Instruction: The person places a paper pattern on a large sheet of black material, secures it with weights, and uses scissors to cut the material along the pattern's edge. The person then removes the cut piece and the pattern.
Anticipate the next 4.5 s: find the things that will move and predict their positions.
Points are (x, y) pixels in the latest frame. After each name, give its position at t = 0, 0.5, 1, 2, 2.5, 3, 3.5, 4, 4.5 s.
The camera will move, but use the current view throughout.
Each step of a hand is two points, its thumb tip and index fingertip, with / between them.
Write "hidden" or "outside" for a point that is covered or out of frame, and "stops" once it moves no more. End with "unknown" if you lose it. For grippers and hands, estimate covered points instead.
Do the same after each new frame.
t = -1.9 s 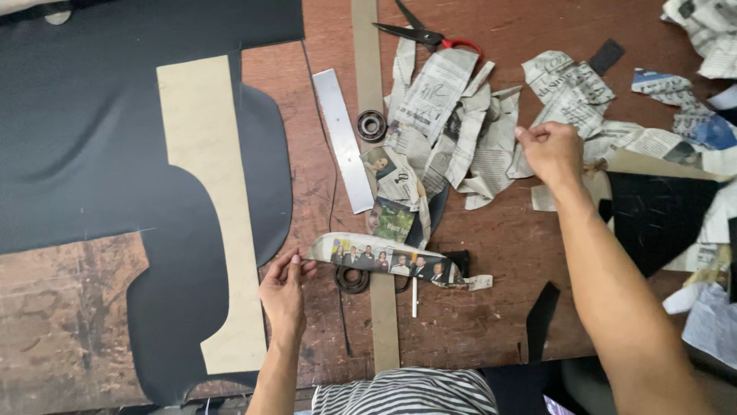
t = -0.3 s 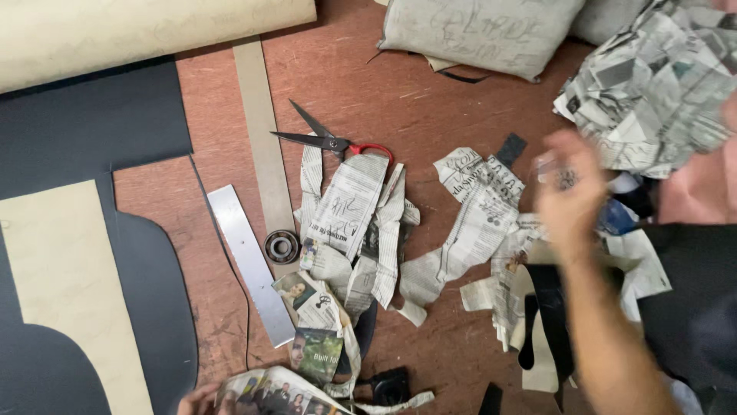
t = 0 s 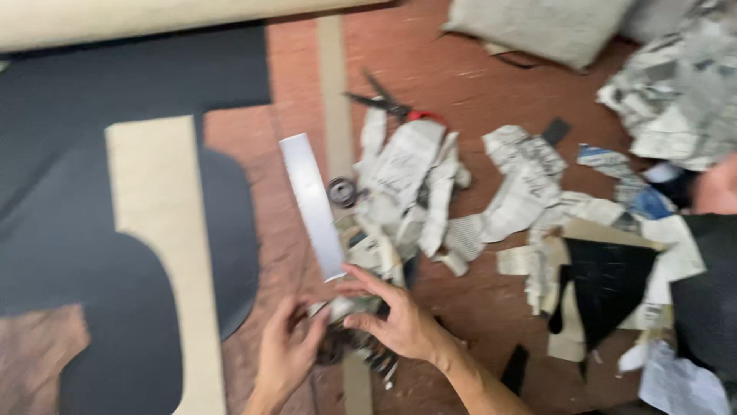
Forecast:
curved newspaper pattern with photo of people: (343, 314) (244, 273) (234, 253) (218, 253) (225, 249) stops
left hand: (319, 319)/(312, 310) (198, 212)/(189, 213) (206, 185)/(198, 174) (199, 259)/(192, 233) (218, 318)/(214, 257) (218, 321)/(213, 251) (212, 326)/(217, 247) stops
right hand: (352, 319)/(351, 268) (255, 318)/(260, 291) (226, 310)/(229, 278) (206, 328)/(209, 282) (215, 328)/(225, 272) (213, 327)/(224, 271) (211, 328)/(231, 267) (211, 327)/(219, 277) (212, 329)/(224, 274)

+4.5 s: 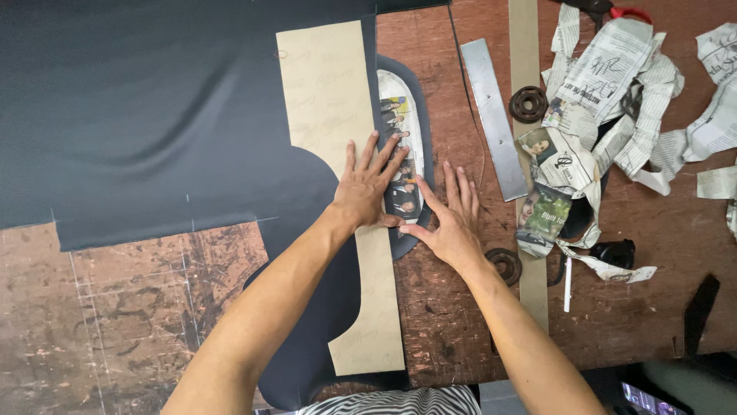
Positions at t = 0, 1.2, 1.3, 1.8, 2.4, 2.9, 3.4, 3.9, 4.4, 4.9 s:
dark metal bearing weight: (503, 266) (503, 266) (503, 266) (483, 267) (415, 206) (406, 197) (403, 196) (406, 197) stops
left hand: (396, 233)/(405, 147) (397, 235)/(406, 148) (397, 235)/(406, 148) (398, 237)/(403, 147) (396, 238)/(411, 152) (371, 175)/(399, 135) (377, 119)/(391, 97) (393, 125)/(394, 94) (393, 130)/(418, 92) (430, 147)/(401, 127)
right hand: (401, 233)/(417, 178) (459, 282)/(473, 244) (469, 288)/(480, 254) (468, 280)/(490, 244) (407, 228)/(422, 180) (399, 223)/(413, 173) stops

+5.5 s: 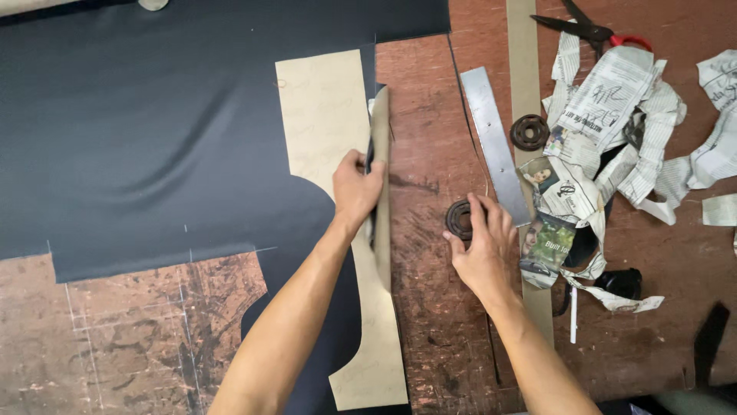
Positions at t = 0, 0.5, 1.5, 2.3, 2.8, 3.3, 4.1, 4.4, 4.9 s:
curved newspaper pattern with photo of people: (372, 161) (368, 214) (399, 175) (399, 184) stops
dark metal bearing weight: (464, 219) (464, 218) (465, 215) (466, 219) (465, 219) (466, 218) (447, 224) (423, 228) (449, 227)
left hand: (379, 163)/(369, 171) (374, 172)/(366, 182) (401, 241)/(414, 173) (402, 257)/(418, 173) (401, 259)/(420, 174) (401, 257)/(421, 173) (401, 258)/(419, 173) (401, 258)/(419, 173) (400, 264)/(417, 173)
right hand: (444, 233)/(470, 193) (395, 131)/(397, 100) (420, 243)/(431, 207) (453, 238)/(479, 197) (452, 238)/(484, 197) (452, 237)/(484, 198) (434, 243)/(460, 200) (416, 248)/(439, 205) (440, 244)/(468, 205)

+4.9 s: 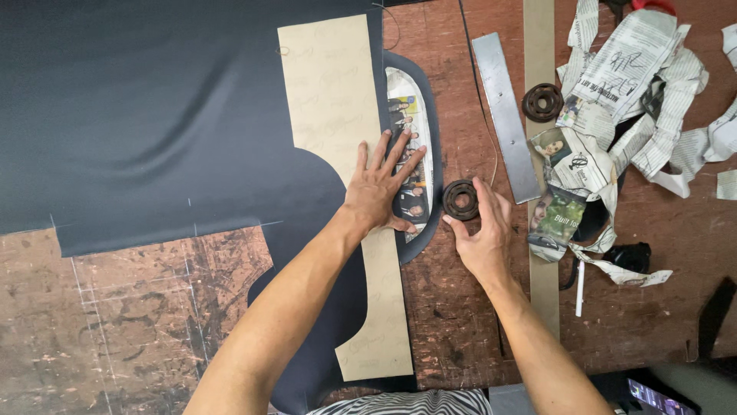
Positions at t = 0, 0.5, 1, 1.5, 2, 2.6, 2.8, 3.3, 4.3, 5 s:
dark metal bearing weight: (461, 199) (464, 196) (427, 197) (427, 214) stops
dark metal bearing weight: (542, 103) (542, 103) (542, 103) (542, 103) (542, 104) (409, 89) (409, 97) stops
long tan straightedge strip: (540, 129) (540, 129) (540, 129) (540, 129) (540, 129) (540, 129) (540, 129) (540, 129) (552, 186) (461, 182)
white marking pencil: (579, 289) (579, 289) (579, 289) (579, 289) (579, 289) (579, 289) (579, 289) (585, 289) (595, 321) (494, 393)
beige pattern piece with curved cutout: (366, 184) (366, 184) (366, 184) (366, 184) (366, 184) (366, 184) (366, 184) (366, 184) (366, 184) (330, 210)
left hand: (407, 242)/(423, 147) (409, 240)/(424, 145) (407, 236)/(424, 140) (408, 144)/(416, 106) (415, 132)/(408, 89) (424, 171)/(400, 88) (426, 157)/(397, 90) (455, 241)/(453, 214) (380, 259)/(369, 234) (364, 227)/(353, 186)
right hand: (448, 220)/(477, 178) (448, 218)/(478, 176) (419, 224)/(440, 173) (529, 139)/(560, 100) (523, 122)/(551, 81) (409, 118)/(420, 64) (450, 148)/(470, 109) (571, 305)/(589, 294) (548, 320)/(584, 300) (482, 367)/(478, 372)

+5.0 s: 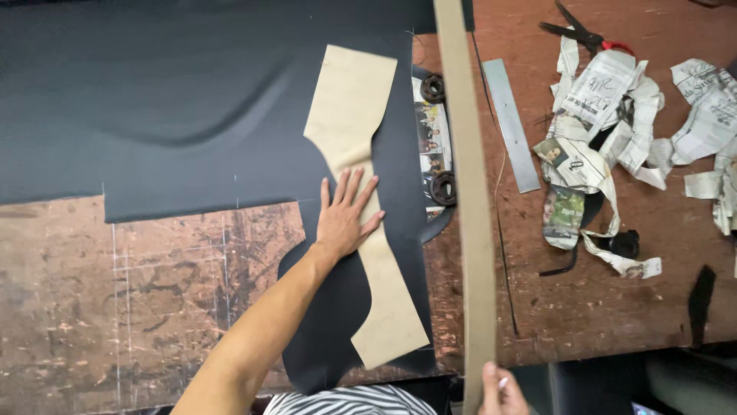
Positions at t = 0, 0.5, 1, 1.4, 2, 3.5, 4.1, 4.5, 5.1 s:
long tan straightedge strip: (471, 173) (406, 212) (412, 206) (412, 205) (410, 203) (408, 204) (409, 206) (407, 207) (405, 191)
white marking pencil: (503, 383) (436, 386) (435, 387) (438, 385) (438, 382) (443, 383) (452, 259) (433, 235) (404, 74)
beige pattern piece with curved cutout: (356, 196) (348, 214) (357, 210) stops
left hand: (383, 216)/(376, 177) (403, 168)/(394, 130) (412, 182)/(405, 124) (407, 196)/(404, 126) (404, 195)/(401, 124) (402, 199)/(399, 124) (404, 198)/(400, 122) (400, 198)/(397, 122) (397, 199)/(395, 126)
right hand: (488, 364)/(483, 371) (428, 374)/(441, 369) (428, 383)/(438, 365) (431, 382)/(442, 367) (431, 378)/(441, 363) (432, 376)/(443, 363) (453, 278)/(457, 260) (432, 242)/(431, 227) (406, 79)/(404, 71)

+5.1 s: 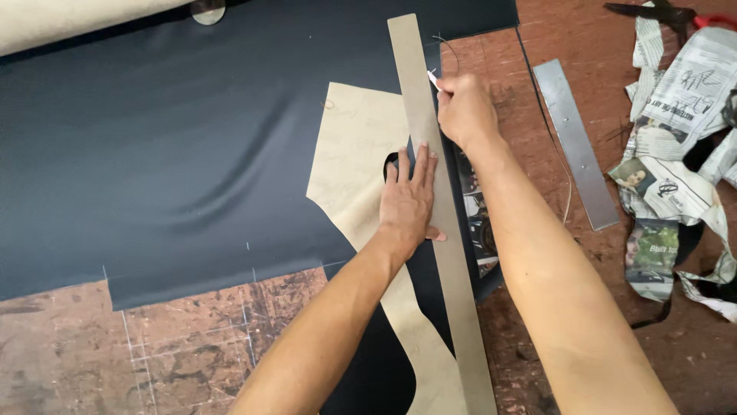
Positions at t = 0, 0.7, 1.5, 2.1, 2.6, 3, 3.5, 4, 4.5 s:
long tan straightedge strip: (447, 231) (451, 253) (585, 232) (627, 171) stops
white marking pencil: (434, 81) outside (640, 412) (687, 305) stops
beige pattern piece with curved cutout: (382, 265) (382, 265) (364, 252) (370, 256) stops
red-handled scissors: (674, 16) (674, 16) (674, 16) (674, 16) (617, 144) (573, 242) (520, 361) (488, 388) (481, 378)
left hand: (439, 245)/(430, 155) (447, 263)/(438, 172) (428, 344)/(415, 310) (465, 324)/(454, 311) (520, 282)/(498, 270) (487, 323)/(473, 312) (473, 340)/(459, 330) (468, 346)/(455, 336) (452, 355)/(457, 337)
right hand: (442, 95)/(438, 83) outside/(506, 411) outside outside unknown

